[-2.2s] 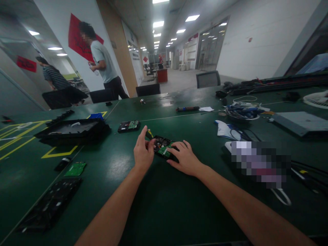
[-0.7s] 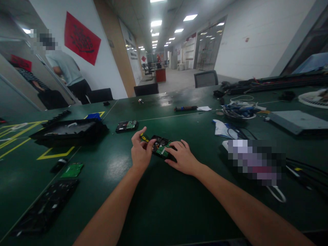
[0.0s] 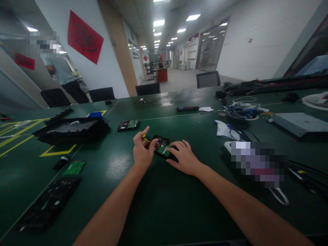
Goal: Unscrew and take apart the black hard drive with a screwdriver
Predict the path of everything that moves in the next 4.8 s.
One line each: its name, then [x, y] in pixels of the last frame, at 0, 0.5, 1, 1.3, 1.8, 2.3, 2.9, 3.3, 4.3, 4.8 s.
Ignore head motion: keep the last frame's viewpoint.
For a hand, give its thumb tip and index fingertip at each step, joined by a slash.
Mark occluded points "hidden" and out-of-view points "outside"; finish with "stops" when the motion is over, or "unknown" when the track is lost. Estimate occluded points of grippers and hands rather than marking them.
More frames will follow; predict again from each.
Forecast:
yellow and black screwdriver: [146, 140] [151, 135] [147, 135] [147, 134] [148, 134] [148, 134] [148, 134] [148, 134] [149, 135] [150, 135]

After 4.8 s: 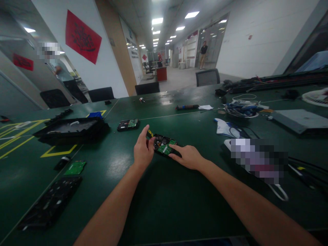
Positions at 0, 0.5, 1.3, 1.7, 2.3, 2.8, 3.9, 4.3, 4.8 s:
yellow and black screwdriver: [150, 134] [152, 133] [153, 132] [152, 131] [160, 132] [160, 134] [158, 133] [158, 131] [155, 128]
left hand: [153, 138]/[148, 126] [155, 137]/[151, 125] [156, 135]/[152, 124] [153, 136]/[154, 123] [167, 125]/[168, 126] [162, 124]/[163, 130] [160, 127]/[163, 127] [162, 127]/[161, 127] [157, 127]/[161, 126]

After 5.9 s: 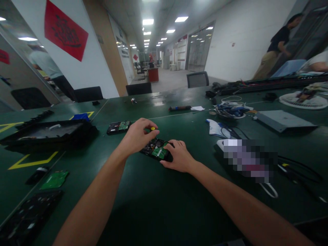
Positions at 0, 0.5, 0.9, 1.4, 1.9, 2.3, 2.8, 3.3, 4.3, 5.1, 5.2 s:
yellow and black screwdriver: [152, 130] [155, 130] [154, 130] [152, 134] [154, 137] [153, 134] [152, 133] [153, 133] [150, 134] stops
left hand: [159, 131]/[157, 130] [159, 131]/[163, 129] [160, 131]/[161, 131] [156, 127]/[157, 128] [160, 128]/[161, 129] [157, 126]/[160, 129] [156, 126]/[159, 130] [157, 126]/[157, 128] [154, 126]/[158, 130] stops

